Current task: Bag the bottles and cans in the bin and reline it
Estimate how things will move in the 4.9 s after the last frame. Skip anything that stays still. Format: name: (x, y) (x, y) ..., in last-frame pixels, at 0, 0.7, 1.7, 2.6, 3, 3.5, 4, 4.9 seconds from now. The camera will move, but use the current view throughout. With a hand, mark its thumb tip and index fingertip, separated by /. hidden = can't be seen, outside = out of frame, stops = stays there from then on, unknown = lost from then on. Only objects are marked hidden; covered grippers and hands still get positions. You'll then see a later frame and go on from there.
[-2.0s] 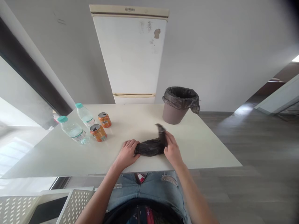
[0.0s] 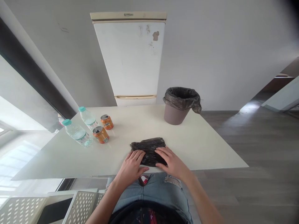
folded black trash bag: (149, 151) (149, 157) (147, 155) (149, 147) (158, 149) (153, 147) (144, 156) (137, 161)
left hand: (147, 167)/(147, 154) (140, 170)/(145, 167) (147, 160)/(149, 151) (139, 154)/(142, 145) (150, 158)/(152, 146) (151, 163)/(153, 155) (142, 163)/(143, 152) (126, 154)/(130, 151)
right hand: (157, 165)/(154, 152) (165, 161)/(158, 158) (149, 165)/(145, 147) (164, 148)/(166, 145) (157, 145)/(156, 143) (152, 150)/(150, 142) (152, 159)/(142, 149) (133, 180)/(131, 157)

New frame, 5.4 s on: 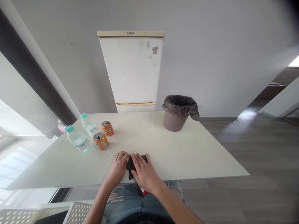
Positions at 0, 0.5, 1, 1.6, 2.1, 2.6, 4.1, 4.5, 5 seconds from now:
folded black trash bag: (135, 165) (132, 165) (140, 164) (188, 154) (198, 154) (199, 154) (201, 156) stops
small mauve waste bin: (176, 119) (176, 119) (176, 119) (176, 119) (176, 119) (176, 119) (176, 119) (173, 121) (145, 136)
black bin liner: (180, 106) (180, 106) (180, 106) (180, 106) (180, 106) (180, 106) (180, 104) (178, 106) (145, 120)
right hand: (133, 171)/(131, 155) (129, 172)/(130, 156) (137, 171)/(133, 160) (189, 159)/(182, 149) (198, 158)/(191, 148) (199, 157)/(196, 145) (179, 111)/(190, 107) (177, 111)/(188, 108) (149, 129)/(159, 123)

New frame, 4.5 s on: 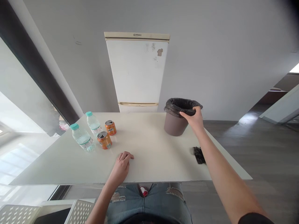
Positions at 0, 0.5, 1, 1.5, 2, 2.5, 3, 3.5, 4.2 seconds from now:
small mauve waste bin: (177, 123) (149, 136) (144, 139) stops
black bin liner: (182, 107) (150, 120) (145, 123) (145, 123) (146, 123) (146, 123) (145, 123) (145, 124) (147, 125)
clear plastic bottle with teal cap: (94, 124) (94, 124) (94, 124) (94, 124) (94, 124) (94, 124) (93, 117) (135, 96) (146, 122)
left hand: (126, 161)/(134, 160) (126, 162)/(134, 160) (126, 162)/(134, 160) (126, 163)/(134, 160) (126, 162)/(134, 160) (93, 110)/(95, 106) (92, 110)/(92, 108) (130, 80)/(126, 81) (144, 118)/(150, 116)
right hand: (181, 112)/(192, 110) (154, 129)/(164, 123) (150, 139)/(168, 119) (166, 127)/(165, 135) (162, 136)/(162, 138) stops

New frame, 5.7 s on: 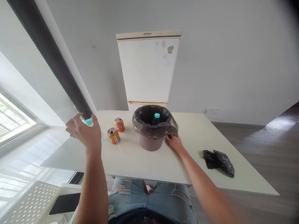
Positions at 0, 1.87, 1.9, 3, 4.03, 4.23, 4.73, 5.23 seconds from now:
clear plastic bottle with teal cap: (95, 132) (156, 123) stops
orange soda can: (114, 136) (114, 136) (114, 136) (114, 135) (143, 123) (150, 120) hidden hidden
left hand: (93, 117)/(84, 114) (155, 123)/(161, 121) (154, 123)/(160, 122) (117, 134)/(112, 131) unknown

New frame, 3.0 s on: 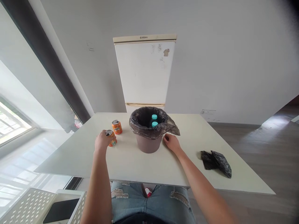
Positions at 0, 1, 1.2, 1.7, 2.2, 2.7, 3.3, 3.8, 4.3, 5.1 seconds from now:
orange soda can: (111, 138) (140, 125) (147, 122) hidden hidden hidden hidden hidden hidden hidden
orange soda can: (117, 128) (117, 128) (117, 128) (117, 128) (117, 127) (118, 127) (114, 118) (136, 108) (143, 116) (144, 122)

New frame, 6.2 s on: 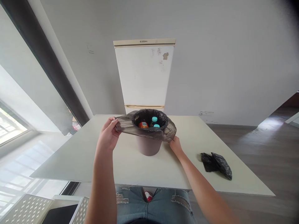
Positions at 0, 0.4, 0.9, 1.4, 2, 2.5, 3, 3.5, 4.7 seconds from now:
black bin liner: (148, 126) (146, 125) (148, 121) (149, 122) (147, 119) (148, 121) (149, 121) (149, 115) (152, 121)
left hand: (119, 120)/(116, 121) (107, 121)/(103, 122) (105, 120)/(102, 122) (129, 113)/(128, 116) (125, 102)/(125, 103) (108, 113)/(115, 111) (135, 121)/(134, 108) (118, 101)/(126, 106) (154, 117)/(156, 114)
right hand: (168, 134)/(168, 141) (176, 125)/(172, 131) (188, 121)/(190, 129) (169, 113)/(167, 115) (169, 107)/(171, 107) (181, 109)/(181, 109) (172, 135)/(167, 118) (178, 104)/(174, 107) (150, 118)/(153, 112)

